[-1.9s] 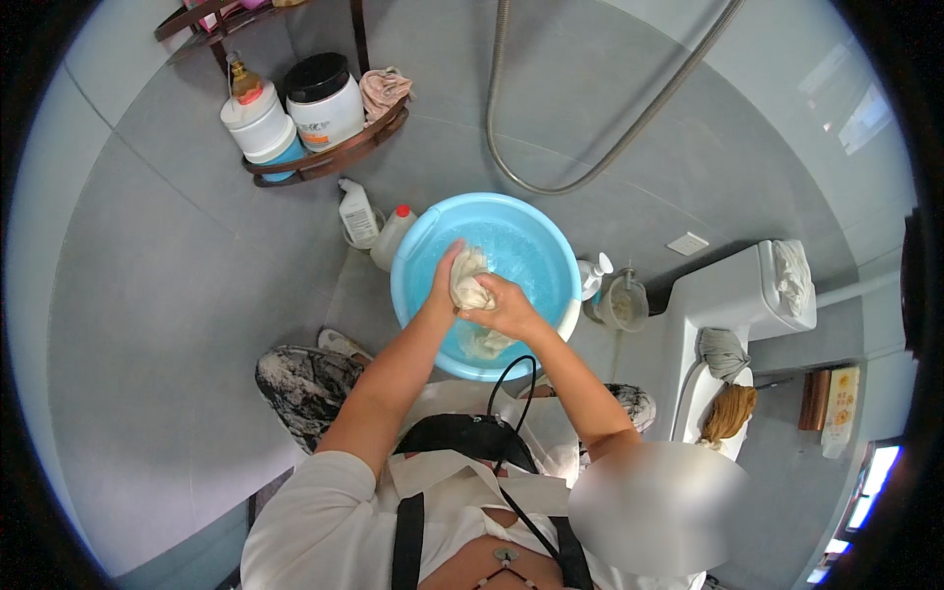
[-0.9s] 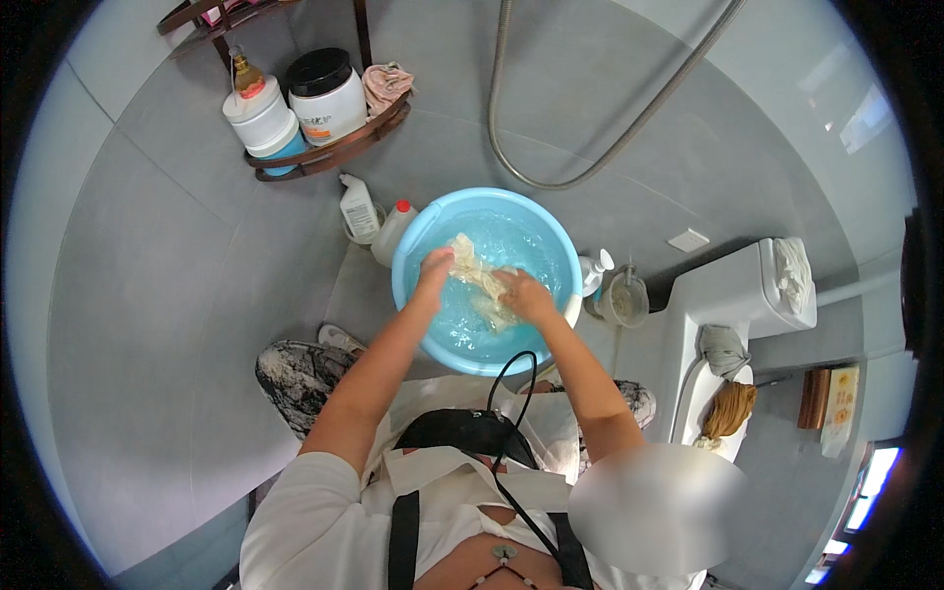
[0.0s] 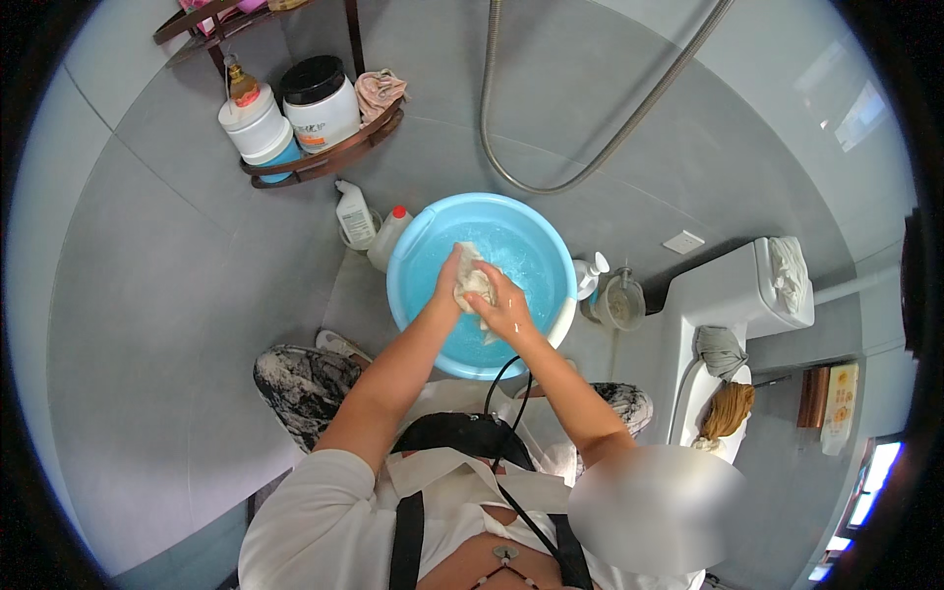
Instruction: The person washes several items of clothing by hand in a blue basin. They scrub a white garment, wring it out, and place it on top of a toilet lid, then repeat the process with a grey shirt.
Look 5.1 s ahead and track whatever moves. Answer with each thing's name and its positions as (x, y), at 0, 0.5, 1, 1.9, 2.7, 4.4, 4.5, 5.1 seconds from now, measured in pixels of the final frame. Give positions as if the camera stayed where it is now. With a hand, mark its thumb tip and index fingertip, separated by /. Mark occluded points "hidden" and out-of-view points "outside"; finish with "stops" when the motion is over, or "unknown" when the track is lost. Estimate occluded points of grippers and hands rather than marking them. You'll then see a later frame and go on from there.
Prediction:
cream white garment: (472, 283) (498, 284) (502, 283) (487, 280) (486, 278) (481, 287) stops
left hand: (457, 243)/(482, 249) (465, 242)/(482, 245) (481, 284)/(486, 284) (455, 265)/(445, 256) (439, 257)/(440, 240) (457, 298)/(458, 261) (456, 299)/(459, 265) (442, 252)/(463, 256)
right hand: (475, 291)/(479, 264) (529, 249)/(527, 251) (501, 254)/(496, 256) (527, 279)/(529, 265) (531, 275)/(525, 267) (497, 310)/(506, 281) (497, 311)/(506, 286) (485, 285)/(477, 242)

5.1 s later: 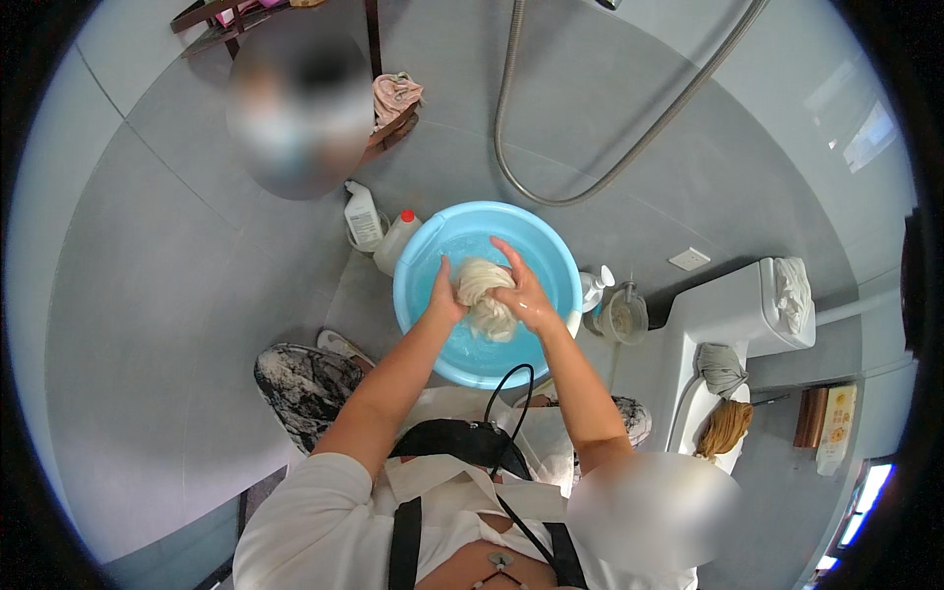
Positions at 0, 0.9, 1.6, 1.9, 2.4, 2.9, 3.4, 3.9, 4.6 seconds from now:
cream white garment: (485, 295) (496, 290) (488, 304) (491, 285) (480, 276) (486, 280) (478, 292) (486, 295) (495, 290)
left hand: (449, 258)/(470, 263) (464, 262)/(467, 271) (464, 287)/(459, 284) (457, 263)/(471, 265) (467, 257)/(485, 257) (461, 256)/(449, 249) (463, 295)/(448, 265) (450, 253)/(477, 257) (483, 259)/(491, 264)
right hand: (491, 294)/(486, 251) (528, 267)/(536, 269) (500, 308)/(511, 286) (501, 273)/(501, 260) (473, 287)/(481, 279) (524, 275)/(537, 271) (505, 315)/(510, 296) (497, 292)/(482, 265) (503, 269)/(507, 274)

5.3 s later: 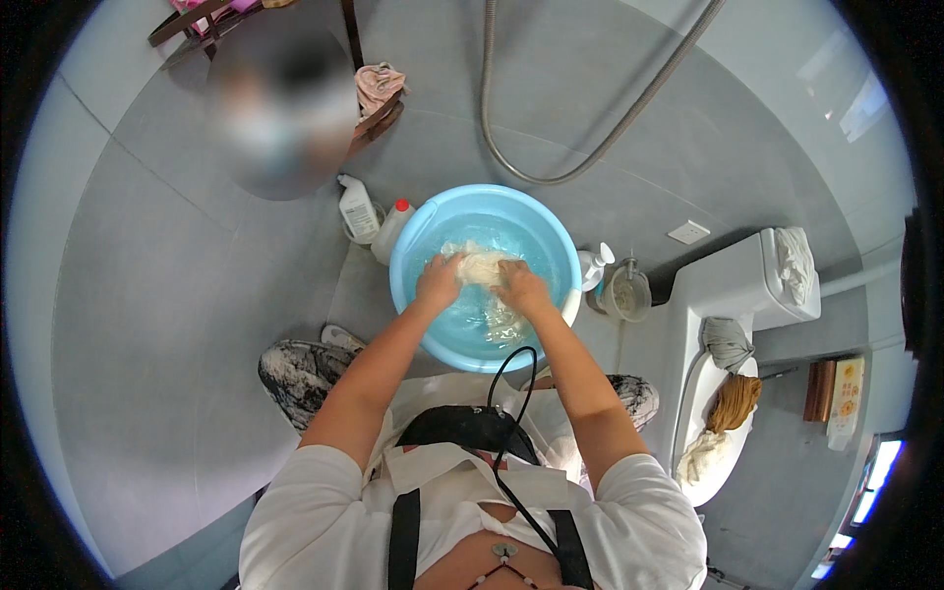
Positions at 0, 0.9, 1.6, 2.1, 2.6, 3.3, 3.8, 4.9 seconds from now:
cream white garment: (482, 273) (488, 264) (504, 271) (498, 279) (494, 283) (491, 292) (485, 279) (497, 258)
left hand: (460, 283)/(458, 254) (475, 235)/(485, 247) (496, 265)/(473, 235) (489, 254)/(481, 231) (465, 249)/(469, 250) (467, 291)/(463, 278) (431, 249)/(433, 236) (470, 240)/(473, 224)
right hand: (495, 289)/(504, 264) (507, 252)/(499, 259) (515, 219)/(505, 224) (501, 253)/(500, 232) (535, 252)/(529, 256) (516, 288)/(526, 269) (538, 262)/(531, 250) (538, 254)/(538, 245)

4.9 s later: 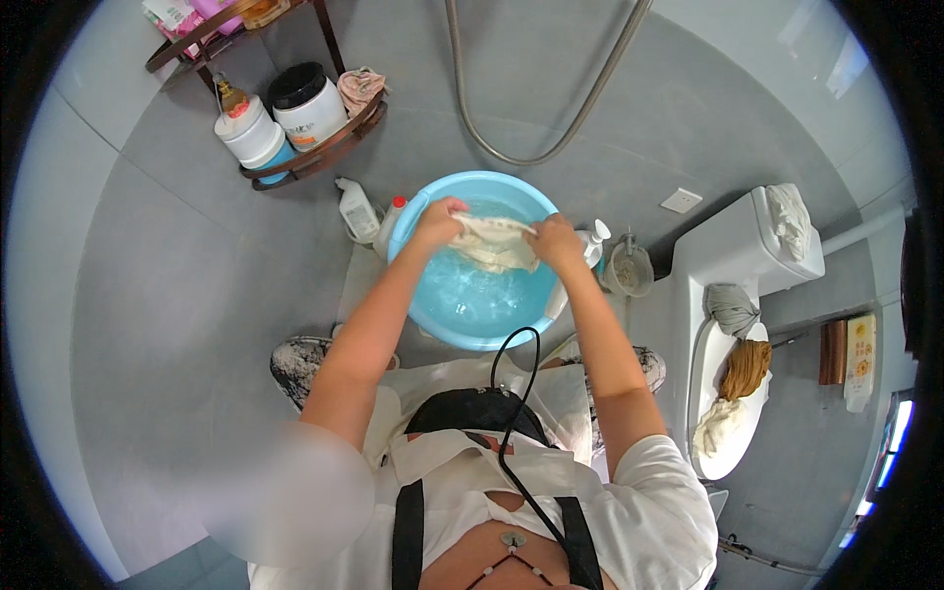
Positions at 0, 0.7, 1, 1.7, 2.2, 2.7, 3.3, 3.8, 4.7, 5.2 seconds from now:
cream white garment: (493, 242) (490, 253) (491, 249) (498, 196) (487, 257) (499, 232) (507, 204) (485, 264) (483, 256) (489, 249)
left hand: (466, 227)/(468, 211) (453, 283)/(456, 274) (452, 224)/(451, 214) (464, 158)/(473, 150) (463, 271)/(463, 261) (462, 221)/(459, 204) (435, 233)/(460, 232) (438, 231)/(442, 237) (457, 241)/(475, 251) (450, 219)/(476, 220)
right hand: (532, 234)/(532, 226) (520, 278)/(521, 272) (528, 224)/(525, 224) (538, 168)/(523, 150) (510, 278)/(501, 260) (488, 226)/(494, 216) (534, 172)/(523, 165) (520, 252)/(526, 212) (495, 254)/(491, 229) (499, 253)/(512, 215)

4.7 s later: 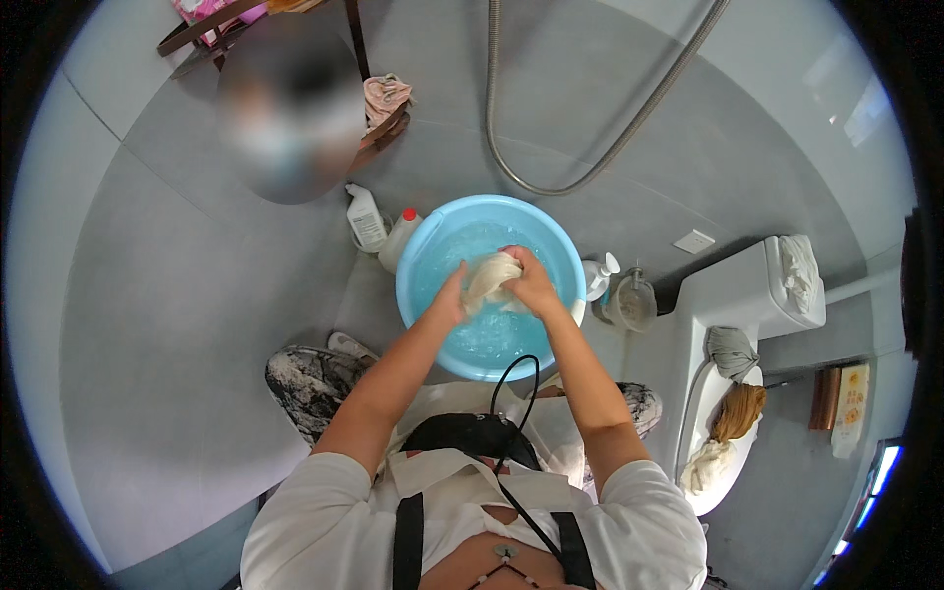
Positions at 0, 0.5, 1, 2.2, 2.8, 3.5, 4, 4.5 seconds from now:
cream white garment: (490, 280) (498, 275) (496, 277) (491, 295) (493, 284) (485, 292) (490, 282) (508, 255)
left hand: (464, 262)/(481, 273) (460, 240)/(486, 243) (482, 241)/(496, 249) (470, 299)/(470, 277) (452, 273)/(450, 274) (453, 271)/(455, 271) (458, 257)/(485, 261) (486, 224)/(494, 223)
right hand: (504, 281)/(502, 255) (509, 282)/(526, 244) (495, 275)/(502, 259) (509, 303)/(517, 279) (509, 254)/(509, 230) (506, 322)/(502, 295) (515, 287)/(499, 258) (504, 265)/(522, 235)

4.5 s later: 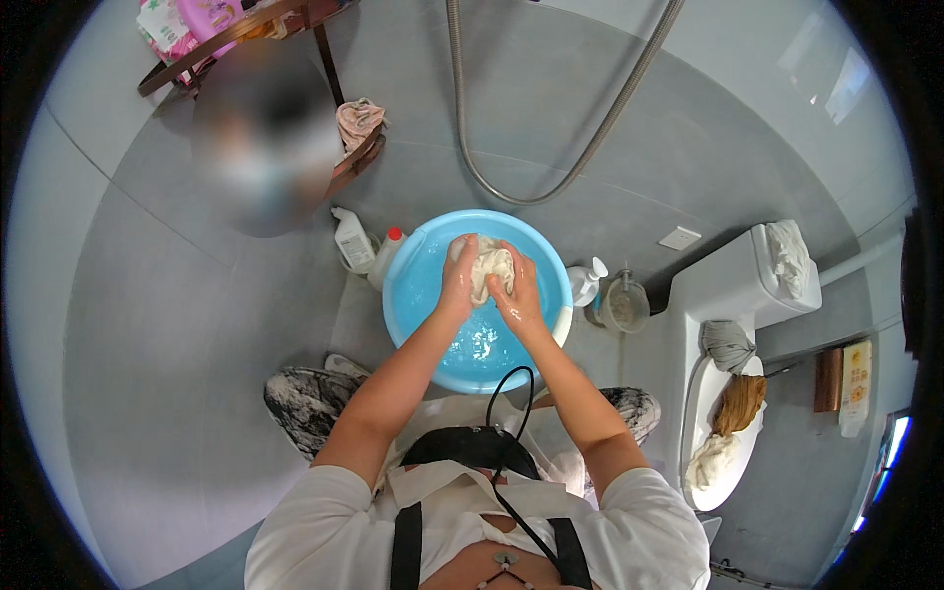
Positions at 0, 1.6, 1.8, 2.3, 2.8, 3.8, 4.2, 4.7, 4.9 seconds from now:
cream white garment: (491, 268) (487, 301) (486, 311) (488, 293) (485, 296) (471, 291) (476, 288) (493, 283) (490, 287)
left hand: (468, 239)/(476, 237) (468, 324)/(462, 297) (465, 314)/(449, 293) (451, 274)/(476, 290) (445, 282)/(446, 279) (440, 279)/(470, 278) (434, 264)/(453, 255) (472, 250)/(483, 254) (478, 255)/(481, 255)
right hand: (488, 278)/(503, 247) (497, 324)/(496, 287) (502, 323)/(494, 296) (499, 298)/(501, 269) (515, 291)/(515, 274) (473, 293)/(476, 272) (496, 281)/(490, 266) (485, 279)/(508, 248) (492, 267)/(497, 256)

